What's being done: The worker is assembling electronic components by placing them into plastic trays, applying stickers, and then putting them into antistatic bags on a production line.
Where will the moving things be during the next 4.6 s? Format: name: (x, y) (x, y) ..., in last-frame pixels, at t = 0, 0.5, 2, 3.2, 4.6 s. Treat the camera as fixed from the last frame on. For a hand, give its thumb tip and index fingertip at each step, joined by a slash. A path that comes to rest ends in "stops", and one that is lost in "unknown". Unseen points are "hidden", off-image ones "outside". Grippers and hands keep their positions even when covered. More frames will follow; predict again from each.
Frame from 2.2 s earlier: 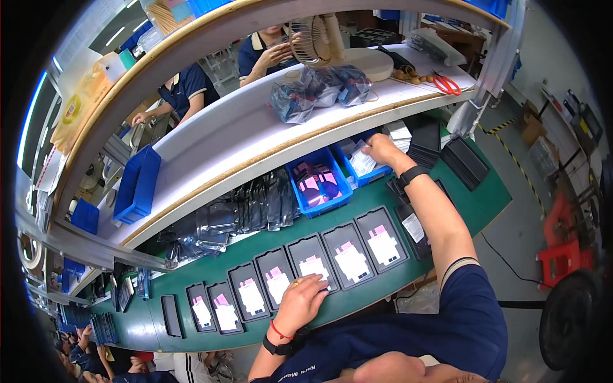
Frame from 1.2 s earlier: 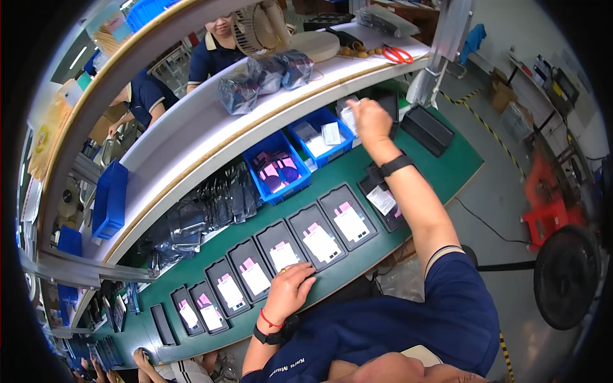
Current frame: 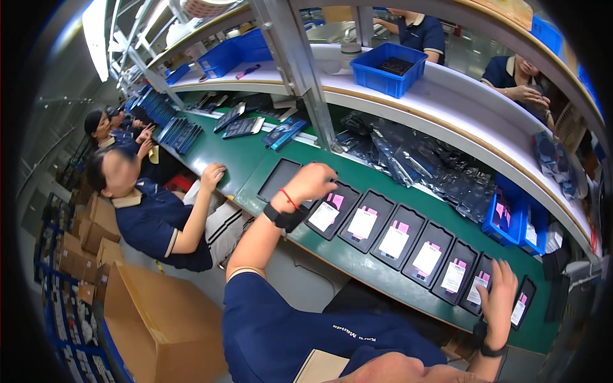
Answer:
pink and black sticker: hidden hidden (501, 202) (279, 187) (279, 176)
white printed card: hidden hidden hidden (281, 171) (272, 184)
left hand: (334, 187)/(334, 178) (352, 205)/(353, 196) (432, 243)/(439, 235) (277, 180)/(276, 174) (308, 197)/(313, 182)
right hand: (480, 290)/(497, 262) (430, 182)/(420, 155) (507, 200)/(507, 200) (538, 234)/(540, 227) (404, 169)/(400, 154)

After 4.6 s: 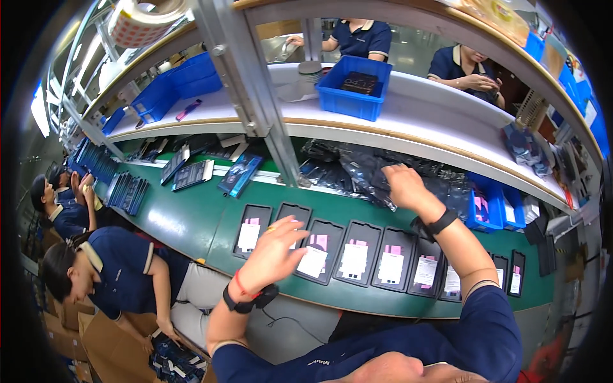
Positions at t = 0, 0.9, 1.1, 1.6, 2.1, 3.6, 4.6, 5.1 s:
silver antistatic bag: hidden (380, 182) (372, 181) (256, 220) (252, 223) (253, 231) stops
silver antistatic bag: hidden (417, 179) (411, 179) (286, 222) stops
silver antistatic bag: hidden hidden hidden hidden hidden (363, 177) (324, 254) (325, 260)
silver antistatic bag: hidden hidden hidden hidden hidden (397, 187) (357, 252) (358, 254)
left hand: (304, 250)/(306, 232) (385, 201)/(383, 187) (368, 195)/(370, 184) (257, 243)/(260, 231) (260, 244)/(259, 233) (375, 203)/(382, 193) (325, 269)/(322, 254) (352, 201)/(362, 168)
right hand: (390, 191)/(384, 176) (425, 184)/(423, 179) (419, 181)/(417, 178) (287, 248)/(287, 240) (305, 253)/(293, 235) (397, 201)/(404, 196) (361, 258)/(361, 242) (385, 213)/(368, 185)

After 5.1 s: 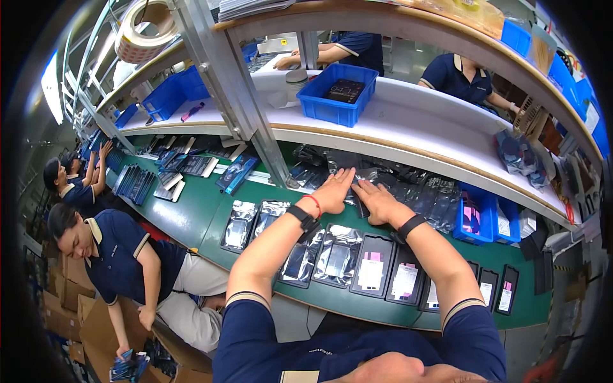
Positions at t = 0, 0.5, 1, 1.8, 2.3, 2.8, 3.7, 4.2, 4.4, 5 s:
black plastic tray: (239, 228) (239, 228) (239, 228) (190, 206) (196, 214) (196, 214) hidden hidden hidden hidden
black plastic tray: (268, 222) (268, 222) (268, 222) (210, 206) (223, 213) stops
black plastic tray: (301, 259) (301, 259) (301, 259) (224, 217) (222, 230) stops
black plastic tray: (337, 257) (337, 257) (337, 257) (253, 226) stops
black plastic tray: (373, 266) (373, 266) (372, 265) (289, 237) stops
black plastic tray: (406, 277) (406, 277) (407, 280) (314, 251) (311, 256) stops
black plastic tray: (432, 294) (432, 294) (432, 294) (432, 294) (432, 294) (381, 266) (367, 266) stops
black plastic tray: (472, 273) (472, 273) (472, 273) (472, 273) (472, 273) (407, 271) stops
black plastic tray: (488, 289) (488, 289) (488, 289) (488, 289) (480, 301) (434, 282) (435, 278) (435, 276) (435, 276) (436, 290)
black plastic tray: (507, 290) (507, 290) (507, 290) (507, 290) (503, 289) (468, 274) stops
silver antistatic bag: (239, 224) (239, 224) (239, 224) (191, 204) (196, 213) (196, 213) hidden hidden hidden hidden
silver antistatic bag: (270, 217) (270, 217) (270, 217) (210, 204) (223, 211) stops
silver antistatic bag: (302, 257) (302, 257) (302, 257) (225, 216) (222, 228) stops
silver antistatic bag: (337, 255) (337, 255) (337, 255) (254, 225) (250, 228) stops
silver antistatic bag: (340, 170) (334, 181) (374, 257) (289, 235) stops
silver antistatic bag: (368, 184) (362, 185) (408, 270) (313, 249) (311, 254) stops
silver antistatic bag: hidden hidden (356, 203) (356, 203) (359, 212) (359, 196) (366, 262) (362, 265) stops
silver antistatic bag: hidden hidden hidden hidden hidden hidden (339, 171) (407, 267) stops
silver antistatic bag: hidden hidden hidden hidden hidden hidden hidden (331, 177) (333, 174) (436, 283)
left hand: (339, 202)/(352, 170) (334, 195)/(345, 176) (379, 301)/(380, 267) (230, 235)/(215, 217) (334, 233)/(354, 209) (337, 210)/(354, 195) (374, 304)/(368, 267) (326, 202)/(340, 182) (322, 195)/(335, 179) (421, 298)/(430, 285)
right hand: (373, 216)/(357, 187) (374, 197)/(363, 186) (394, 306)/(406, 275) (323, 283)/(323, 249) (470, 322)/(500, 291) (428, 298)/(462, 277) (332, 192)/(329, 178) (403, 297)/(404, 277) (395, 303)/(401, 283) (407, 163)/(410, 151)

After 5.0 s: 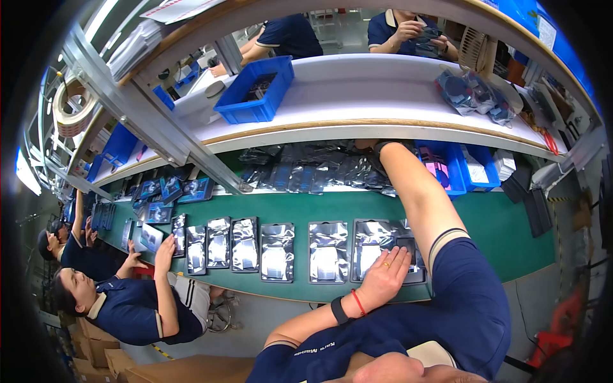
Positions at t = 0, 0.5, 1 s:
black plastic tray: (412, 260) (411, 256) (406, 248)
silver antistatic bag: hidden (382, 157) (436, 228)
left hand: (398, 272)/(404, 256) (406, 291)/(410, 270) (403, 287)/(404, 264)
right hand: (354, 135)/(355, 122) (382, 172)/(370, 158) (433, 278)/(437, 248)

